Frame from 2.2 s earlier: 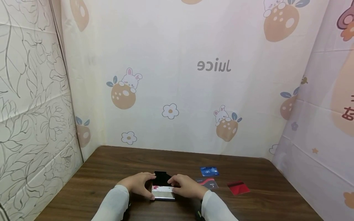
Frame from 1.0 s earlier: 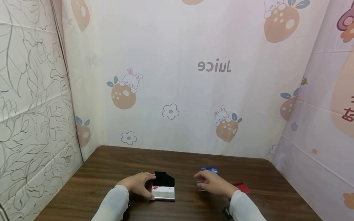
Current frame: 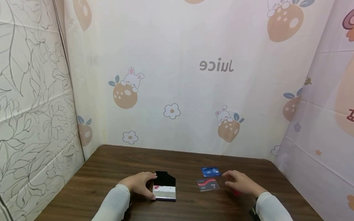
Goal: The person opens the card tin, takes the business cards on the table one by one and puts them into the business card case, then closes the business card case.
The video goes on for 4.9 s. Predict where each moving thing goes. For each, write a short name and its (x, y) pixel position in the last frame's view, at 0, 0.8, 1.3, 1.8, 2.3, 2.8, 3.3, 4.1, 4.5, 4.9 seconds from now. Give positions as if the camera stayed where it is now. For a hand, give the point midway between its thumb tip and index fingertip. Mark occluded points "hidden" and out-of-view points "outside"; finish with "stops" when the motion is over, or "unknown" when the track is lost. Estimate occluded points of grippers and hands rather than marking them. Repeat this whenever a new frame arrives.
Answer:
red card with black stripe: (236, 193) (236, 193) (237, 190) (239, 191) (243, 192) (244, 193) (244, 194) (243, 191) (242, 190) (239, 189)
right hand: (230, 182) (240, 185) (242, 190) (245, 192) (247, 192) (249, 193) (249, 193) (244, 190) (244, 186) (243, 184)

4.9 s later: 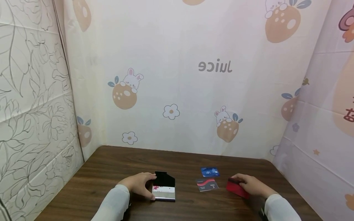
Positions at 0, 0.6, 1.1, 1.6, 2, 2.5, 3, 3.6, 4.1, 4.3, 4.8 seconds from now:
red card with black stripe: (237, 188) (228, 183) (215, 181) (203, 179) (190, 178) (177, 178) (165, 180) (164, 183) (164, 185) stops
right hand: (242, 184) (232, 179) (219, 177) (206, 174) (194, 174) (181, 174) (170, 176) (169, 180) (167, 185) (168, 187) (168, 188)

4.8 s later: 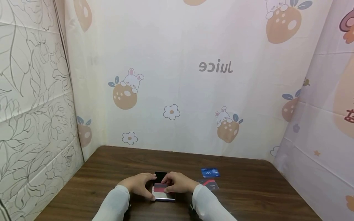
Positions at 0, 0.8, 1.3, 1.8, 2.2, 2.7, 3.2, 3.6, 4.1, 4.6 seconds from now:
right hand: (168, 189) (169, 190) (169, 190) (171, 189) (178, 184) (196, 178) (205, 178) (212, 180) (214, 184) (215, 185)

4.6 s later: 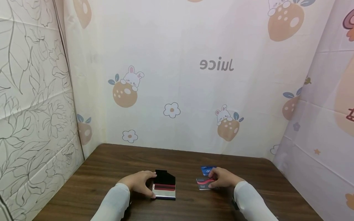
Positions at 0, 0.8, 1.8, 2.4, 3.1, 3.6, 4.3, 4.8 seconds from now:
gray card with pink wave: (207, 183) (207, 182) (208, 181) (208, 183) (204, 179) (196, 178) (179, 176) (171, 177)
right hand: (215, 183) (216, 184) (216, 183) (217, 180) (212, 176) (204, 174) (188, 172) (180, 173)

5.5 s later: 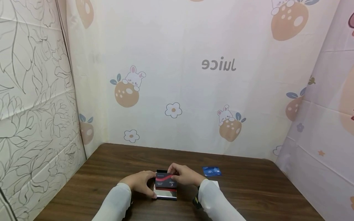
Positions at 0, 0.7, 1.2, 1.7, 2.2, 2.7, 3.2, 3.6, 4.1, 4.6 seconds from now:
gray card with pink wave: (166, 180) (165, 184) (165, 185) stops
right hand: (174, 177) (174, 181) (174, 185) (174, 188) (174, 189) (173, 189) (174, 187) (180, 185) (192, 184) (201, 184)

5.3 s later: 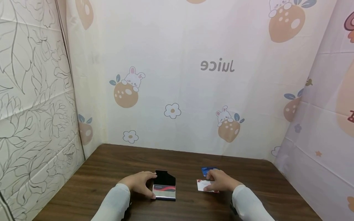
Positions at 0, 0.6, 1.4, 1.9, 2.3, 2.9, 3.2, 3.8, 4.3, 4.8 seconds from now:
white card with red floral corners: (207, 186) (208, 187) (209, 186) (209, 186) (209, 186) (208, 185) (206, 183) (203, 180) (196, 178) (188, 176)
right hand: (211, 186) (214, 187) (216, 187) (214, 187) (214, 186) (214, 182) (214, 180) (210, 177) (204, 174) (195, 172)

